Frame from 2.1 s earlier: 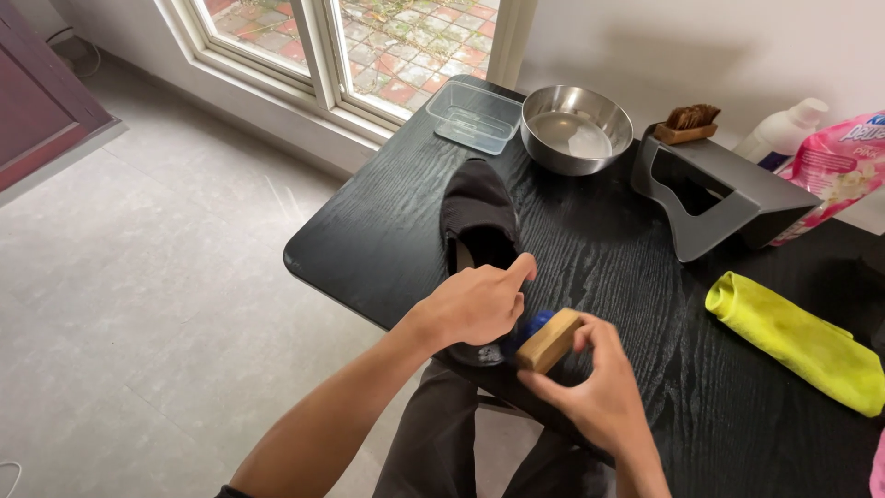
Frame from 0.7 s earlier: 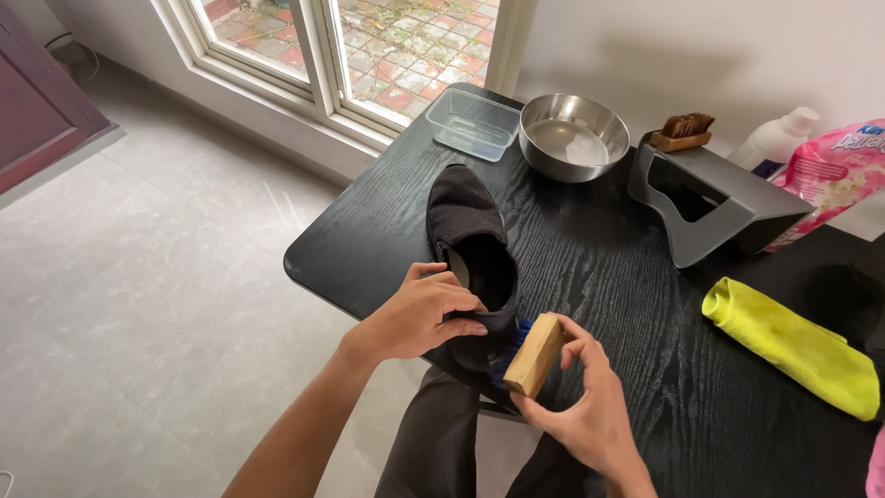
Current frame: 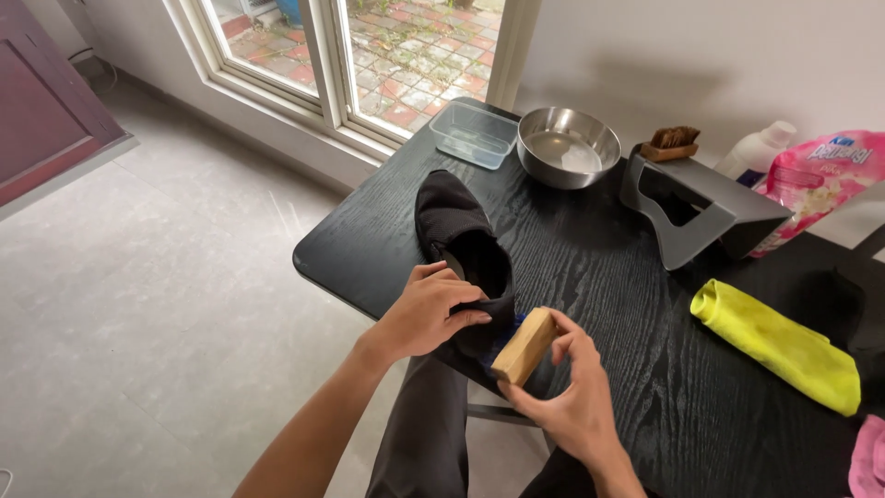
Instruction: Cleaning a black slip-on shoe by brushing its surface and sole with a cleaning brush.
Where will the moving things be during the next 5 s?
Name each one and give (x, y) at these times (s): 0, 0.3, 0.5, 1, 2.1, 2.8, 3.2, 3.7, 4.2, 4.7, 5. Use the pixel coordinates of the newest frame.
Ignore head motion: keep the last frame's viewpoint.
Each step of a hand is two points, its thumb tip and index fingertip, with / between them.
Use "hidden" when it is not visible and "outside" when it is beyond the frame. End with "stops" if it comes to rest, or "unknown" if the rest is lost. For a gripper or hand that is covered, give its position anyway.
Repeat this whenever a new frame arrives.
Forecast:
wooden brush with blue bristles: (523, 346) (527, 339) (532, 336) (550, 324) (534, 354) (533, 362) (560, 335) (551, 321) (529, 347) (542, 327) (553, 308)
left hand: (486, 320)/(482, 313) (491, 317)/(487, 313) (497, 318)/(492, 312) (502, 316)/(499, 305) (494, 318)/(491, 307) (495, 317)/(491, 311) (495, 317)/(492, 308) (496, 317)/(492, 308) (497, 316)/(493, 309) (488, 320)/(483, 314) (468, 319)/(469, 315)
right hand: (507, 385)/(556, 365) (505, 379)/(555, 362) (512, 369)/(564, 362) (534, 357)/(584, 350) (514, 396)/(567, 381) (508, 403)/(562, 388) (538, 371)/(595, 361) (533, 358)/(587, 338) (515, 392)/(564, 363) (531, 363)/(576, 340) (542, 339)/(585, 325)

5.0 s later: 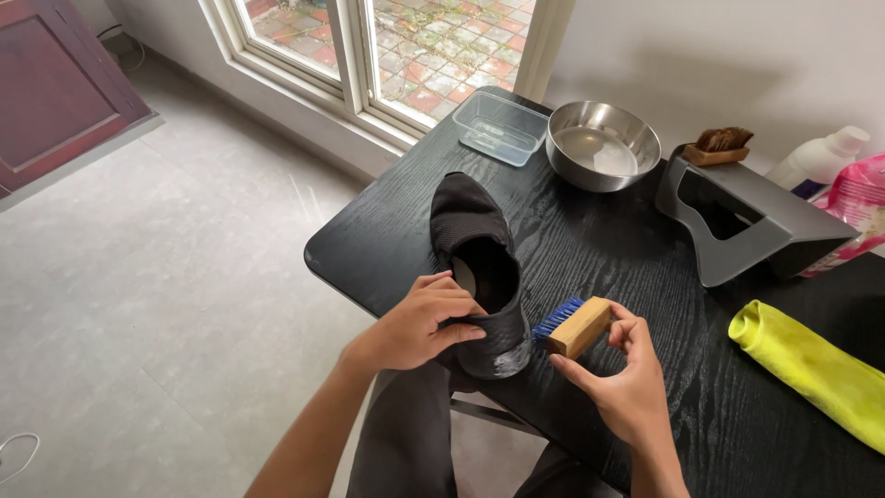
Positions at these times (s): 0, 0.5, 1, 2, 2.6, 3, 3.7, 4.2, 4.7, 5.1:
black slip-on shoe: (478, 270) (468, 280) (502, 303) (501, 292) (475, 273) (475, 284) (474, 280) stops
wooden brush with blue bristles: (575, 326) (585, 342) (566, 345) (511, 376) (528, 384) (583, 348) (500, 336) (514, 320) (476, 336) (494, 330)
left hand: (481, 335)/(482, 330) (450, 354)/(422, 326) (444, 337)/(425, 325) (477, 347)/(451, 342) (513, 352)/(471, 358) (430, 328)/(421, 310) (435, 327)/(404, 315) (425, 310)/(401, 295) (419, 298)/(391, 288) (429, 314)/(404, 300)
right hand: (561, 360)/(610, 347) (569, 384)/(618, 365) (546, 385)/(595, 368) (488, 414)/(537, 385) (506, 428)/(567, 404) (560, 387)/(609, 371) (474, 372)/(526, 356) (487, 355)/(537, 346) (451, 377)/(504, 358) (467, 366)/(522, 351)

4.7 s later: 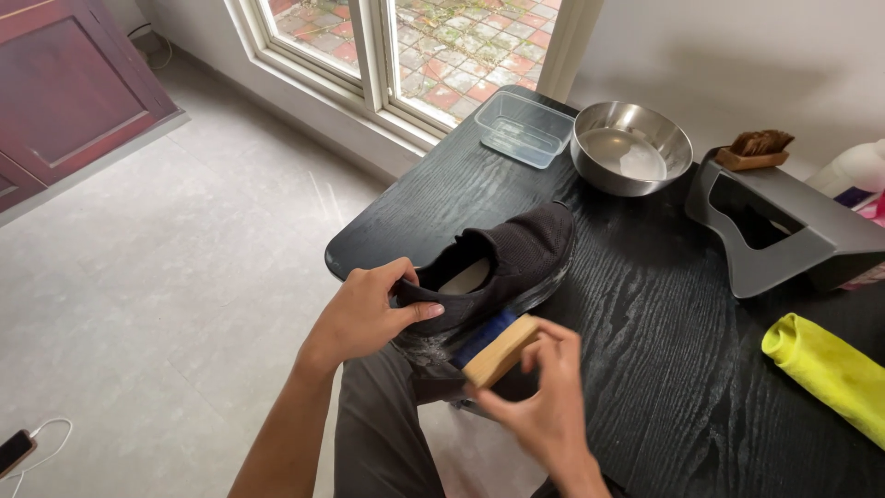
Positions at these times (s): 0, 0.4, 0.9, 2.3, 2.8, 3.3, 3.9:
black slip-on shoe: (485, 285) (491, 288) (495, 289) (505, 294) (503, 296) (501, 295) (499, 289)
wooden brush with blue bristles: (498, 349) (516, 343) (527, 336) (514, 356) (519, 353) (563, 331) (483, 368)
left hand: (440, 309)/(412, 297) (450, 325)/(425, 311) (459, 334)/(425, 323) (458, 344)/(451, 301) (456, 346)/(437, 322) (451, 338)/(423, 320) (446, 318)/(410, 306)
right hand: (471, 389)/(526, 373) (488, 379)/(544, 365) (497, 367)/(553, 363) (481, 392)/(539, 389) (489, 388)/(544, 380) (530, 362)/(584, 366) (454, 408)/(516, 405)

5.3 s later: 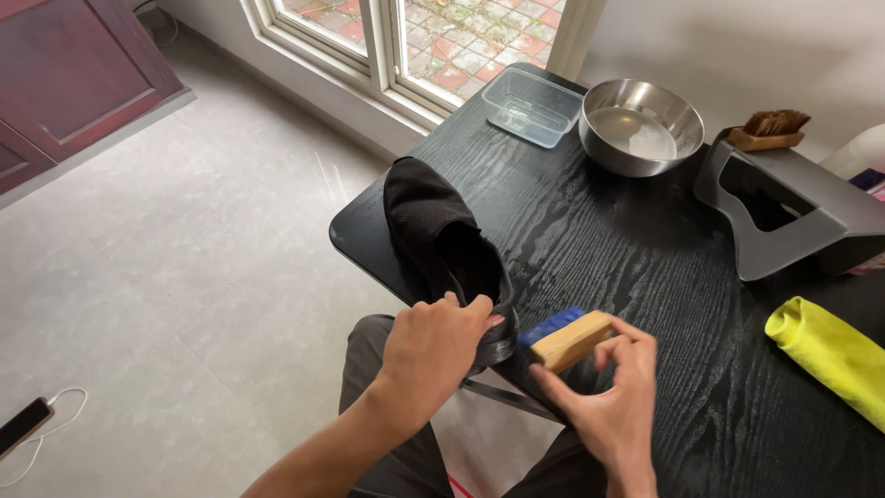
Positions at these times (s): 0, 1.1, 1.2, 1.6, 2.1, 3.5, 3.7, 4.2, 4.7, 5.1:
black slip-on shoe: (451, 253) (444, 255) (445, 254) (446, 253) (448, 255) (451, 252) (451, 252) (458, 249) (465, 257) (481, 258)
wooden brush with blue bristles: (568, 339) (539, 352) (568, 329) (562, 331) (552, 347) (543, 354) (515, 370) (524, 353) (552, 317) (531, 334)
left hand: (499, 318)/(468, 330) (502, 316)/(481, 330) (503, 315)/(481, 330) (501, 313)/(481, 328) (498, 313)/(476, 325) (489, 312)/(460, 323) (490, 308)/(460, 322) (484, 315)/(454, 324) (476, 320)/(453, 321) (475, 328)/(450, 312)
right hand: (541, 370)/(597, 373) (523, 396)/(570, 386) (544, 367)/(595, 366) (539, 369)/(593, 364) (530, 389)/(581, 387) (514, 391)/(567, 397) (491, 411)/(539, 415) (502, 395)/(557, 389) (529, 351)/(581, 350) (508, 376)/(563, 367)

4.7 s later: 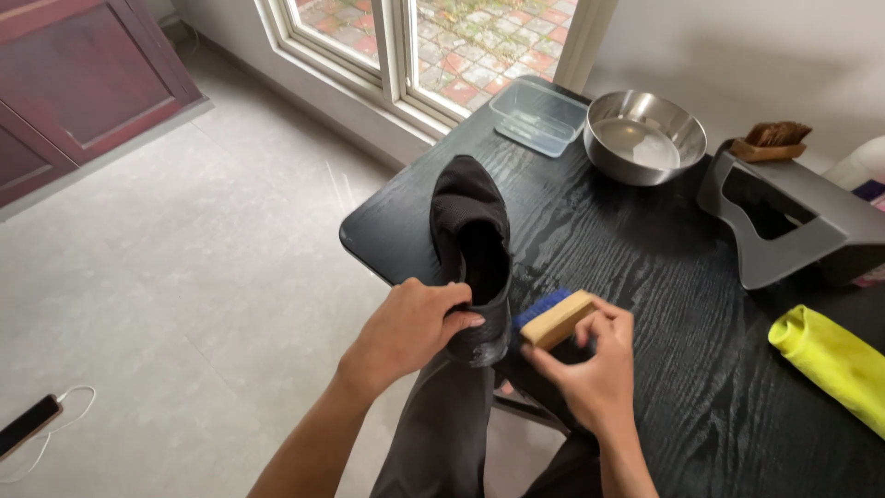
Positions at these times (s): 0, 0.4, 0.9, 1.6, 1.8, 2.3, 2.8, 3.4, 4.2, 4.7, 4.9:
black slip-on shoe: (472, 255) (487, 256) (487, 259) (518, 227) (528, 222) (536, 217) (534, 216) (527, 218) stops
wooden brush with blue bristles: (555, 317) (534, 332) (546, 323) (620, 283) (592, 269) (554, 293) (572, 275) (561, 288) (561, 297) (580, 291) (576, 296)
left hand: (480, 316)/(457, 316) (479, 324)/(456, 308) (482, 322)/(456, 309) (517, 266)/(501, 260) (509, 261)/(500, 254) (527, 268)/(498, 262) (527, 274)/(496, 260) (515, 258)/(487, 256) (514, 246)/(480, 251) stops
right hand: (531, 349)/(583, 349) (511, 373)/(564, 365) (527, 350)/(579, 351) (601, 325)/(651, 299) (576, 307)/(627, 285) (546, 334)/(586, 303) (558, 308)/(608, 290) (545, 329)/(600, 303) (540, 331)/(593, 315) (558, 315)/(611, 303) (550, 321)/(604, 310)

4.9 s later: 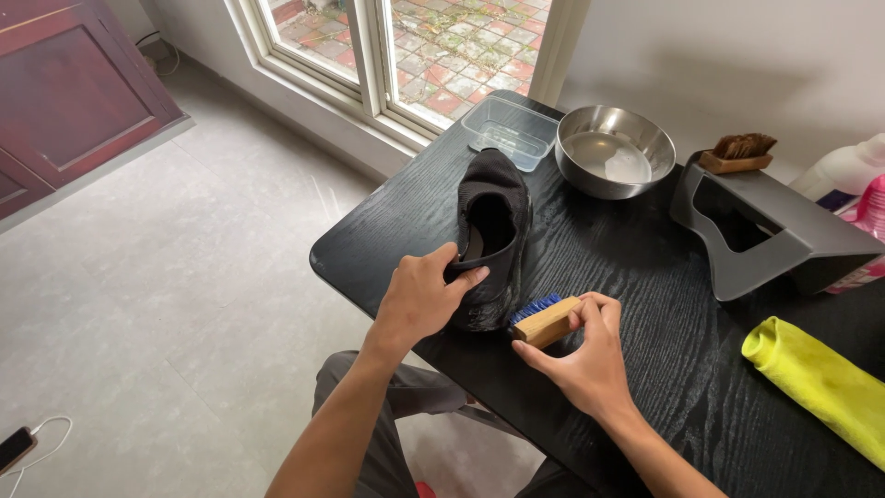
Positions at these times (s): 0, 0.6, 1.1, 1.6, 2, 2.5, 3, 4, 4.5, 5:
black slip-on shoe: (491, 238) (490, 237) (495, 240) (491, 239) (486, 241) (477, 240) (467, 240) (481, 244) (493, 249) (510, 258)
wooden brush with blue bristles: (545, 320) (548, 322) (573, 292) (542, 313) (533, 323) (552, 311) (546, 310) (540, 315) (553, 302) (533, 318)
left hand: (484, 269)/(452, 282) (500, 278)/(460, 288) (502, 285)/(473, 287) (505, 285)/(475, 288) (511, 295)/(481, 293) (519, 297)/(479, 286) (519, 293)/(474, 295) (507, 303)/(480, 292) (506, 312)/(478, 297) (494, 317)/(465, 302)
right hand: (520, 346)/(573, 333) (520, 347)/(577, 335) (551, 320)/(607, 303) (524, 355)/(582, 328) (512, 369)/(570, 341) (528, 347)/(585, 333) (518, 352)/(579, 335) (525, 360)/(585, 331) (538, 339)/(595, 320) (520, 364)/(579, 336)

